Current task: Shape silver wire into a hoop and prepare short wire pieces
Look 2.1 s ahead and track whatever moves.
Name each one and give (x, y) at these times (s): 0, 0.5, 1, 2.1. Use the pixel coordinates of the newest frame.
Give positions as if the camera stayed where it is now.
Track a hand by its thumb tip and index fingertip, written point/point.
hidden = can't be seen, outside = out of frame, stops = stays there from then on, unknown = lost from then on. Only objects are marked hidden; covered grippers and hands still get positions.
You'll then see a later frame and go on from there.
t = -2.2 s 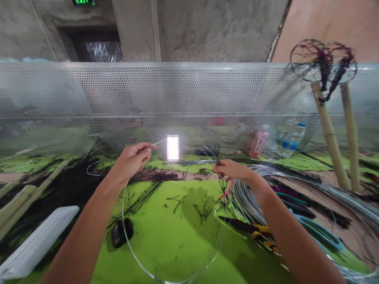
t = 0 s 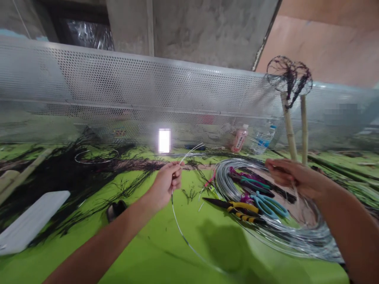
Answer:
long curved silver wire: (198, 256) (174, 220) (171, 205) (177, 239)
left hand: (182, 163)/(183, 164) (151, 142)/(154, 141) (143, 140)/(146, 136) (157, 174)/(157, 167)

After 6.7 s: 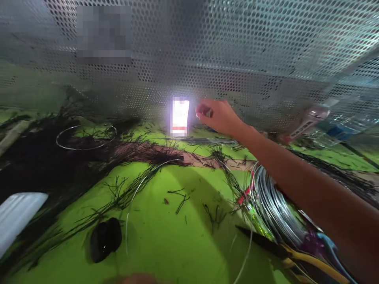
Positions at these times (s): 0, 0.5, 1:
right hand: (200, 114)/(199, 114) (300, 108)/(302, 118) unknown

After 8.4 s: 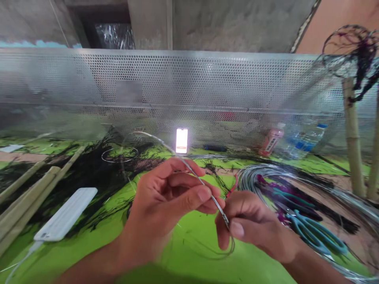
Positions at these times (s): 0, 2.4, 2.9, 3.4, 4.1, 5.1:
long curved silver wire: (214, 201) (168, 234) (166, 220) (166, 226) (175, 224) (236, 164)
left hand: (214, 188)/(207, 178) (203, 235)/(162, 239) (188, 226)/(156, 232) (186, 273)/(142, 239) (155, 203)/(176, 223) (238, 158)/(242, 169)

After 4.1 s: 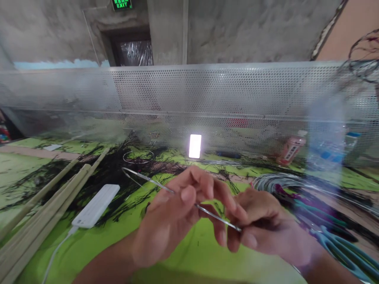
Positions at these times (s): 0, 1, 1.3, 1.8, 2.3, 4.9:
long curved silver wire: (204, 211) (257, 165) (220, 197) (211, 200) (209, 200) (180, 261)
short thin silver wire piece: hidden hidden hidden (250, 232) (219, 235) (234, 251)
left hand: (199, 186)/(211, 205) (259, 159)/(263, 169) (223, 193)/(220, 190) (214, 195)/(212, 189) (209, 196)/(202, 200) unknown
right hand: (241, 236)/(229, 251) (281, 194)/(287, 214) (234, 210)/(236, 222) (227, 208)/(233, 228) (222, 209)/(225, 224) (222, 240)/(226, 245)

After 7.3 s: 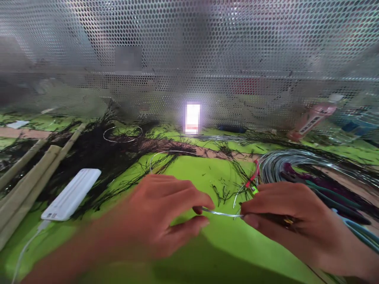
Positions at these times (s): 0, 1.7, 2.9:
long curved silver wire: (210, 211) (204, 193) (211, 209)
short thin silver wire piece: hidden (203, 202) (200, 171)
left hand: (200, 216)/(206, 210) (199, 193)/(195, 207) (208, 206)/(212, 219)
right hand: (245, 211)/(250, 229) (218, 232)/(198, 235) unknown

